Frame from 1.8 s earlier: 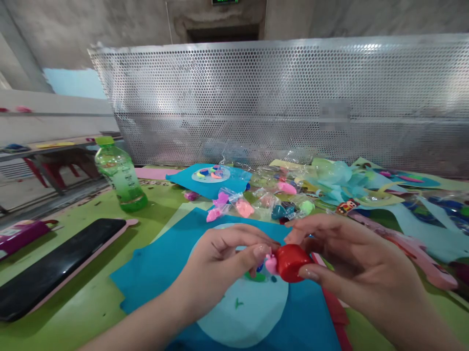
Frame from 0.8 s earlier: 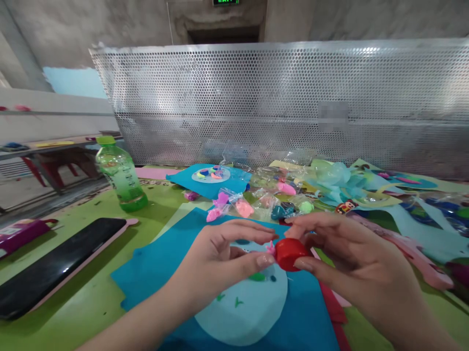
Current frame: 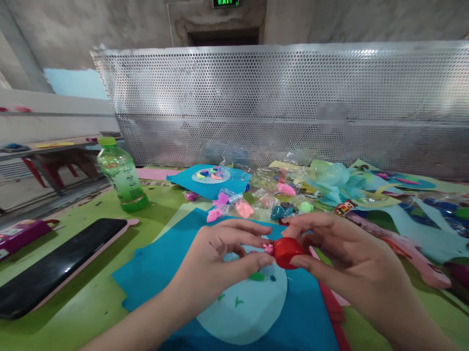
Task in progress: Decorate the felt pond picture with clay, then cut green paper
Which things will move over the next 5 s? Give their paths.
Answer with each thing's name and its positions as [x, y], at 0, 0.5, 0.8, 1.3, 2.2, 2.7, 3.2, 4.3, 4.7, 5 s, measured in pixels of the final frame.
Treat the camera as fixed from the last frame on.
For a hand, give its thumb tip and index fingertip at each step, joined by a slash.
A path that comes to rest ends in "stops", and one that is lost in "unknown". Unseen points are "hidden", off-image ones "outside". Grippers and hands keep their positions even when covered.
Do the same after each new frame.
red bottle cap with pink clay: [287, 253] [282, 257] [283, 256] [283, 258] [279, 262] [279, 262] [285, 249] [281, 246] [278, 249] [275, 252]
left hand: [271, 259]/[274, 248] [264, 248]/[266, 253] [262, 241]/[263, 258] [264, 249]/[267, 252] [261, 246]/[263, 258] [263, 248]/[265, 257] [252, 226]/[252, 201] [270, 245]/[253, 205] [266, 241]/[255, 209] [263, 241]/[256, 210]
right hand: [292, 253]/[289, 226] [286, 258]/[281, 231] [288, 256]/[284, 228] [287, 258]/[281, 229] [283, 263]/[276, 233] [283, 261]/[277, 233] [288, 248]/[282, 220] [284, 242]/[275, 218] [280, 246]/[272, 220] [276, 249]/[267, 224]

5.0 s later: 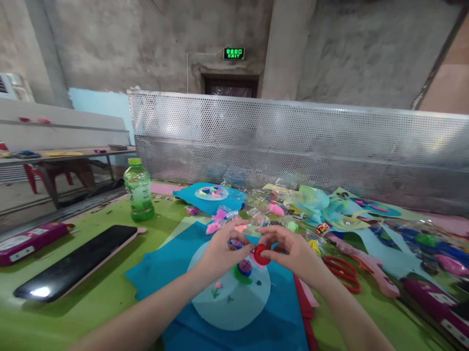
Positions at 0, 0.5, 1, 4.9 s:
red bottle cap with pink clay: [262, 254] [262, 255] [275, 251] [285, 265]
left hand: [253, 246]/[249, 223] [253, 243]/[249, 223] [225, 206]/[223, 199] unknown
right hand: [262, 251]/[257, 233] [263, 251]/[258, 233] [273, 245]/[270, 235] unknown

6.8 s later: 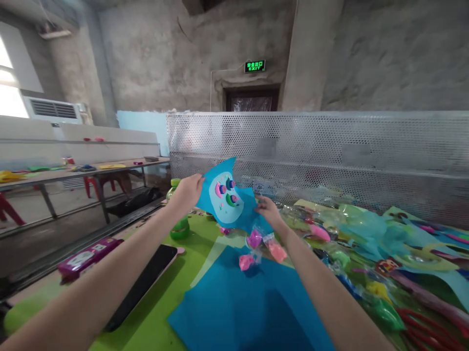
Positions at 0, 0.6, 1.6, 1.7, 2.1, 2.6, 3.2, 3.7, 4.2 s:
blue picture with clay snails: [226, 197] [240, 212] stops
plain blue sheet: [253, 307] [253, 307] [253, 307] [253, 307] [253, 307] [290, 347] [267, 318] [269, 337] [268, 305]
left hand: [209, 185]/[205, 182] [212, 208]/[208, 204] [221, 248]/[218, 231] [222, 247]/[218, 230] [222, 243]/[217, 226] outside/[254, 297] outside/[247, 336] outside outside/[275, 345]
right hand: [256, 202]/[255, 198] [274, 209]/[274, 205] [259, 202]/[260, 199] [259, 203]/[259, 200] [279, 232]/[279, 225] outside outside outside outside

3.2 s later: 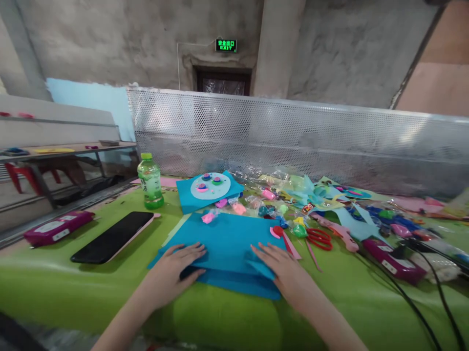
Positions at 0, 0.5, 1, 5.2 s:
plain blue sheet: [226, 246] [226, 256] [226, 236] [233, 251]
red-handled scissors: [314, 236] [314, 236] [314, 236] [321, 258]
left hand: [203, 271]/[209, 252] [216, 298]/[224, 257] [231, 248]/[227, 251] unknown
right hand: [271, 275]/[250, 250] [316, 262]/[306, 250] [296, 276]/[290, 260] [308, 263]/[313, 266]

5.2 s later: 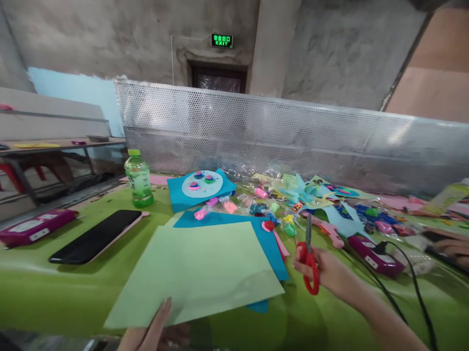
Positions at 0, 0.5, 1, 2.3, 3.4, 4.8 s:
light green paper sheet: hidden [153, 220] [229, 153] [194, 178] [235, 180] [222, 172]
red-handled scissors: [308, 255] [264, 214] [278, 180] [266, 191] [283, 189] hidden
right hand: [294, 261]/[299, 264] [248, 218]/[254, 217] [261, 180]/[268, 180] [250, 185]/[257, 188] [266, 181]/[272, 188] unknown

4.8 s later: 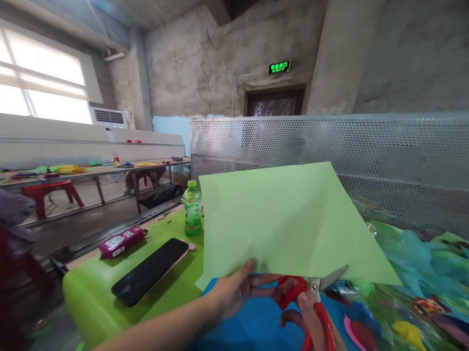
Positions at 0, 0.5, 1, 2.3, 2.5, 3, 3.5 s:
light green paper sheet: [282, 222] [256, 214] [239, 209] [224, 211] [224, 210] [230, 208] [227, 221]
red-handled scissors: hidden [310, 297] [307, 304] [318, 296] [318, 295] [320, 296] [329, 292]
left hand: [257, 257]/[266, 269] [256, 258]/[267, 273] [251, 254]/[267, 267] [252, 269]/[269, 281] [250, 269]/[267, 281] [250, 255]/[269, 269] [253, 266]/[270, 280]

